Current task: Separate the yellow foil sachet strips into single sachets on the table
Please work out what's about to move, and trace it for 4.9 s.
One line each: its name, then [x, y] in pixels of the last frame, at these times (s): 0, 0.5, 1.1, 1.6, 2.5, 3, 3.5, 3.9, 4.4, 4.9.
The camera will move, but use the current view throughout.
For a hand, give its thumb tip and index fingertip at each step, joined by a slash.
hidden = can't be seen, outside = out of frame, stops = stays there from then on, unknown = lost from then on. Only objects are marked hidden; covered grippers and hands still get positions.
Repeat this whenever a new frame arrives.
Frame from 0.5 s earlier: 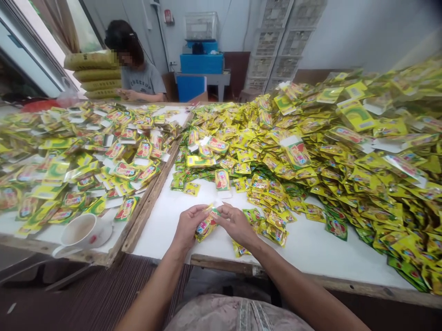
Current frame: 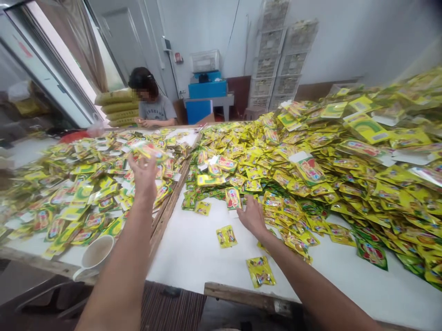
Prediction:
yellow-green printed carton: [233, 198] [226, 199] [187, 231] [194, 237] [176, 234] [193, 237] [201, 247] [205, 243] [204, 242] [208, 242]
yellow foil sachet: [202, 208] [202, 207] [201, 207] [208, 217] hidden hidden hidden hidden hidden hidden
green foil sachet: hidden hidden [187, 202] [187, 202] [186, 203] [216, 215] [217, 221] [218, 224] stops
left hand: [163, 162]/[144, 155] [214, 224]/[210, 200] [187, 232]/[186, 230] [197, 236]/[196, 235] [176, 237]/[173, 233] [194, 235]/[193, 231] [205, 238]/[204, 235] stops
right hand: [239, 209]/[242, 199] [227, 206]/[234, 196] [202, 213]/[197, 207] [206, 216]/[210, 217] [186, 211]/[182, 199] [214, 214]/[215, 210] [214, 223]/[215, 216] [217, 225]/[226, 228] [223, 224]/[230, 229] [226, 226]/[227, 225]

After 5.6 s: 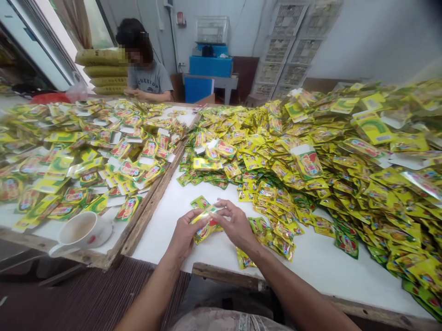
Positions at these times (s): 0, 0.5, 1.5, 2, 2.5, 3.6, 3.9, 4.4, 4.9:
yellow-green printed carton: [208, 165] [208, 165] [208, 165] [208, 165] [212, 182] [219, 224] [217, 228] [202, 215] hidden
yellow-green printed carton: hidden hidden [211, 153] [211, 153] [200, 173] [196, 192] stops
green foil sachet: [200, 203] [200, 203] [216, 222] [228, 208] [241, 195] hidden hidden hidden hidden
yellow foil sachet: hidden [229, 171] [224, 211] [239, 202] [253, 193] [233, 208] hidden hidden hidden
left hand: [210, 221]/[208, 214] [148, 145]/[127, 135] [220, 212]/[218, 215] [217, 184]/[213, 175] [209, 187]/[211, 176] [222, 215]/[219, 204] [222, 215]/[219, 206] [210, 210]/[207, 203] [202, 190]/[198, 176]
right hand: [213, 214]/[214, 208] [233, 179]/[225, 166] [221, 212]/[230, 215] unknown

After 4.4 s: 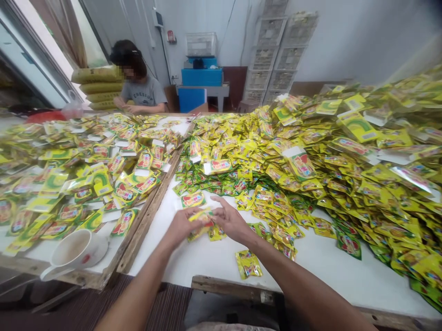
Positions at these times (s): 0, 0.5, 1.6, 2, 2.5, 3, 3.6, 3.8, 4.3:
yellow-green printed carton: [193, 200] [197, 198] [201, 216] [201, 229] [195, 232] [202, 237] [206, 234] stops
yellow foil sachet: [217, 233] [217, 233] [217, 233] [217, 233] [225, 213] [214, 223] hidden hidden hidden
green foil sachet: hidden [226, 198] [222, 198] [213, 212] hidden hidden hidden hidden hidden
left hand: [208, 217]/[205, 210] [200, 197]/[196, 183] [203, 215]/[200, 210] [203, 225]/[203, 218] [195, 231]/[193, 223] [203, 234]/[205, 226] [210, 232]/[209, 220] [208, 230]/[208, 219] [206, 229]/[204, 219]
right hand: [212, 215]/[210, 198] [231, 204]/[224, 200] [224, 201]/[227, 198] [214, 211]/[216, 209] [219, 211]/[231, 219] [215, 226]/[227, 228] [219, 222]/[218, 223] [218, 222]/[215, 224] [219, 215]/[219, 212]

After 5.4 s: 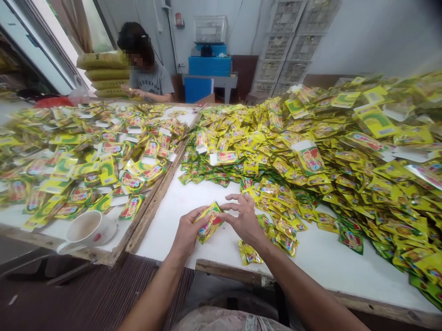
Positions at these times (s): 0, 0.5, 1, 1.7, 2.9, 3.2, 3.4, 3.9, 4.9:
yellow-green printed carton: [224, 158] [224, 158] [224, 158] [204, 197] [217, 227] [218, 236] [219, 235] [220, 230] [218, 223]
green foil sachet: hidden hidden hidden hidden [234, 214] [237, 226] [238, 225] [239, 218] hidden
yellow foil sachet: hidden hidden hidden hidden hidden hidden hidden [244, 215] [234, 201]
left hand: [213, 216]/[212, 207] [224, 219]/[223, 214] unknown
right hand: [219, 212]/[220, 212] [221, 208]/[221, 219] [237, 173]/[234, 165] [231, 171]/[224, 171] [236, 208]/[227, 209] [239, 222]/[235, 219] [238, 224]/[236, 216] [236, 215]/[237, 202] [234, 199]/[240, 201]

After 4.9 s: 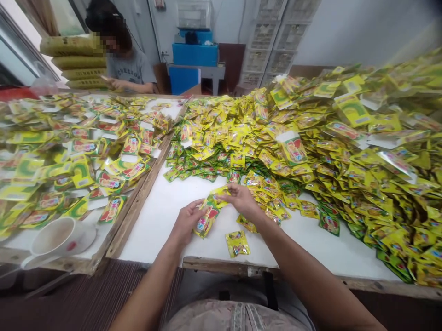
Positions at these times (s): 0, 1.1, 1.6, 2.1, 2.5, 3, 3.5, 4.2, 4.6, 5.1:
yellow-green printed carton: [206, 219] [205, 219] [98, 104] hidden hidden hidden hidden hidden hidden hidden
yellow-green printed carton: [293, 147] [293, 147] [293, 147] [293, 147] [293, 147] [293, 147] [293, 147] [236, 192] [225, 217] [225, 224]
green foil sachet: hidden hidden [211, 173] [211, 173] [227, 193] [241, 197] [246, 198] hidden hidden hidden
yellow foil sachet: hidden hidden hidden [234, 178] [239, 190] [249, 195] [279, 179] [256, 199] [246, 195] [234, 199]
left hand: [211, 209]/[208, 201] [212, 209]/[213, 202] [135, 126]/[97, 112] [221, 187]/[218, 190] [231, 195]/[229, 194] [246, 203]/[239, 198] [247, 201]/[240, 198] [238, 194]/[228, 193] [229, 209]/[226, 205] [233, 212]/[231, 203]
right hand: [220, 194]/[226, 195] [211, 212]/[211, 214] [237, 162]/[233, 152] [234, 181]/[236, 180] [234, 189]/[234, 186] [246, 196]/[243, 197] [271, 179]/[271, 181] [249, 201]/[252, 204] [241, 198]/[248, 200] [233, 202]/[231, 195]

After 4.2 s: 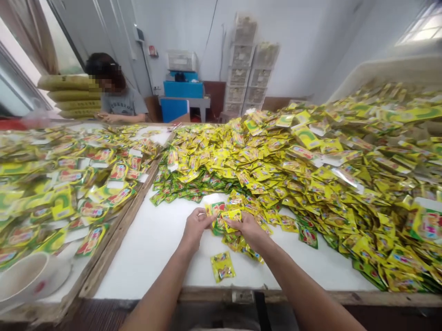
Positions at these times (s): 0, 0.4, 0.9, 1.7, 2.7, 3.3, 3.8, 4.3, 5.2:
yellow-green printed carton: [217, 211] [207, 238] [208, 245] [209, 251] [207, 253] hidden hidden hidden hidden
yellow foil sachet: [232, 217] [224, 214] [214, 218] [216, 226] hidden hidden hidden hidden hidden
yellow-green foil sachet: hidden hidden hidden hidden [219, 218] [219, 218] [219, 218] [221, 220] [203, 238]
left hand: [217, 214]/[209, 213] [208, 229]/[207, 225] [213, 231]/[212, 223] [215, 238]/[217, 228] [213, 240]/[217, 235] unknown
right hand: [225, 220]/[230, 222] [220, 217]/[227, 219] [213, 221]/[211, 215] [214, 226]/[218, 227] [212, 237]/[214, 246] [236, 214]/[235, 219] [249, 196]/[247, 183] [224, 216]/[222, 214] [236, 203]/[236, 205]

